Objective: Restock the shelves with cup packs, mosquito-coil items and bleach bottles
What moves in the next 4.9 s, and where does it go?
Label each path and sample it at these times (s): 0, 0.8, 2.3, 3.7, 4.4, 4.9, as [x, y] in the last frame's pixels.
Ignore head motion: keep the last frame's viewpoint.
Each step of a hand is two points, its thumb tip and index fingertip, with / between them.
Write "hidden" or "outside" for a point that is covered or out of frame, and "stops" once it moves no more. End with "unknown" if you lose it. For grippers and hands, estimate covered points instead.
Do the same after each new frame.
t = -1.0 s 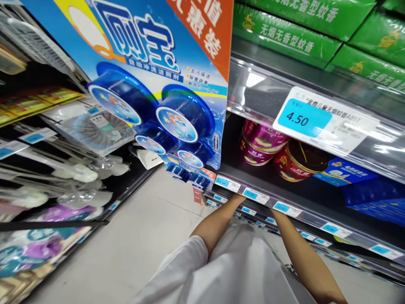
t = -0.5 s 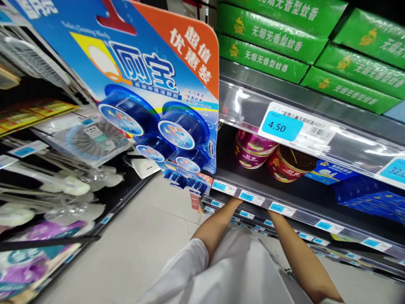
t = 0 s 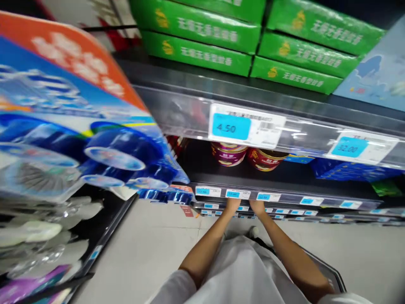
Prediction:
white disinfectant bottle with green cap and label: hidden [318, 296] [297, 281] [248, 238] [240, 214] [243, 200]
left hand: [242, 186]/[239, 183] [285, 256]/[277, 252] [285, 284]/[274, 285] [248, 251]/[242, 231] [243, 208]/[238, 199] unknown
right hand: [244, 192]/[245, 189] [293, 272]/[291, 271] [292, 294]/[290, 289] [262, 216]/[263, 207] [242, 200]/[243, 199] [239, 192]/[239, 187]

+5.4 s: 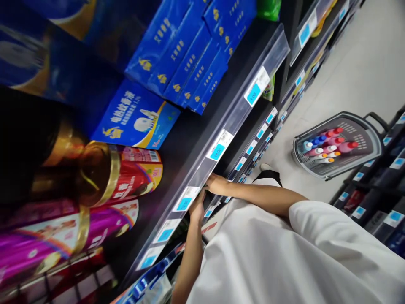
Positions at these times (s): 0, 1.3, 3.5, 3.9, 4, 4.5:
white Mr Muscle bottle with orange cap: [324, 160] [324, 160] hidden [314, 154] [319, 155] [317, 151]
right hand: [203, 188]/[199, 181] [221, 190]/[214, 180] unknown

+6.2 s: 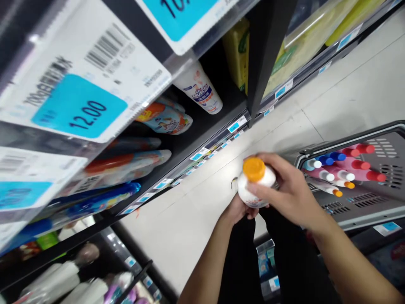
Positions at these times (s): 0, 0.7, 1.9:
white Mr Muscle bottle with orange cap: [255, 183] [261, 174] [229, 153]
right hand: [247, 185]/[250, 167] [266, 131]/[263, 140] [229, 144]/[227, 141]

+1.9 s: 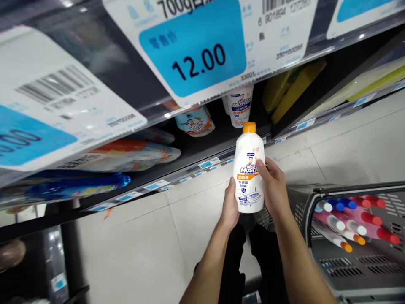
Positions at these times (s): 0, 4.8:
white Mr Muscle bottle with orange cap: [249, 170] [51, 277]
left hand: [234, 175]/[248, 173] outside/[68, 233]

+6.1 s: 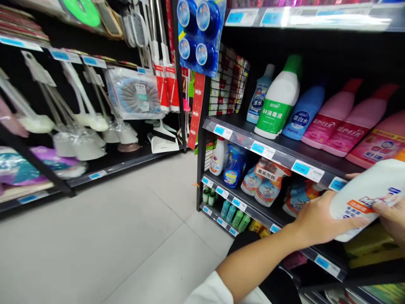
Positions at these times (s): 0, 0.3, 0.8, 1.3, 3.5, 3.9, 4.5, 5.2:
white Mr Muscle bottle with orange cap: [370, 196] [377, 205] [383, 211] [363, 199] outside outside outside outside
left hand: [374, 228]/[347, 201] [382, 238]/[352, 207] [386, 246]/[355, 212] [274, 147]/[272, 142] unknown
right hand: [364, 201]/[356, 191] [364, 203]/[360, 179] [364, 208]/[361, 182] [359, 202]/[358, 194] outside outside outside outside

